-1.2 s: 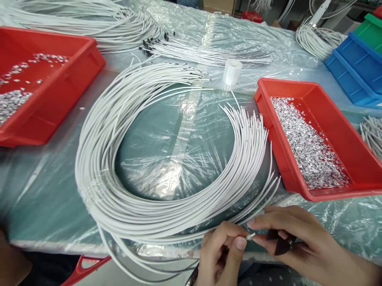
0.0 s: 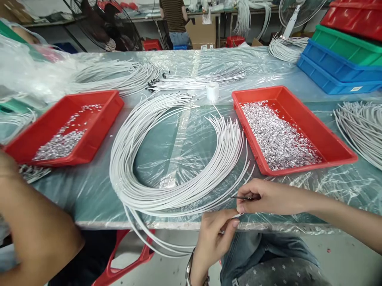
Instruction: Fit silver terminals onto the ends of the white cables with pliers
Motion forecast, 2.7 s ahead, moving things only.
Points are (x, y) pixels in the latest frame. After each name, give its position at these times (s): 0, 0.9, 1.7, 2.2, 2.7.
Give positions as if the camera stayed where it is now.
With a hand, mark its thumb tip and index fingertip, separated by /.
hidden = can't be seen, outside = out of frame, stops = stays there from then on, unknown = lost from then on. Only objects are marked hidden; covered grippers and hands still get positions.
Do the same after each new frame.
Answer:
small dark pliers: (249, 197) (249, 213) (242, 209) (242, 215) (244, 223)
white cable with silver terminal: (236, 216) (222, 213) (223, 211) (223, 210) (227, 208)
left hand: (236, 218)/(244, 216) (218, 214)/(227, 220) (220, 212)/(226, 223) (221, 211)/(227, 220) (224, 209)/(231, 215)
right hand: (236, 212)/(247, 216) (231, 212)/(230, 216) (229, 208)/(225, 208) (232, 209)/(228, 213) (236, 215)/(234, 219)

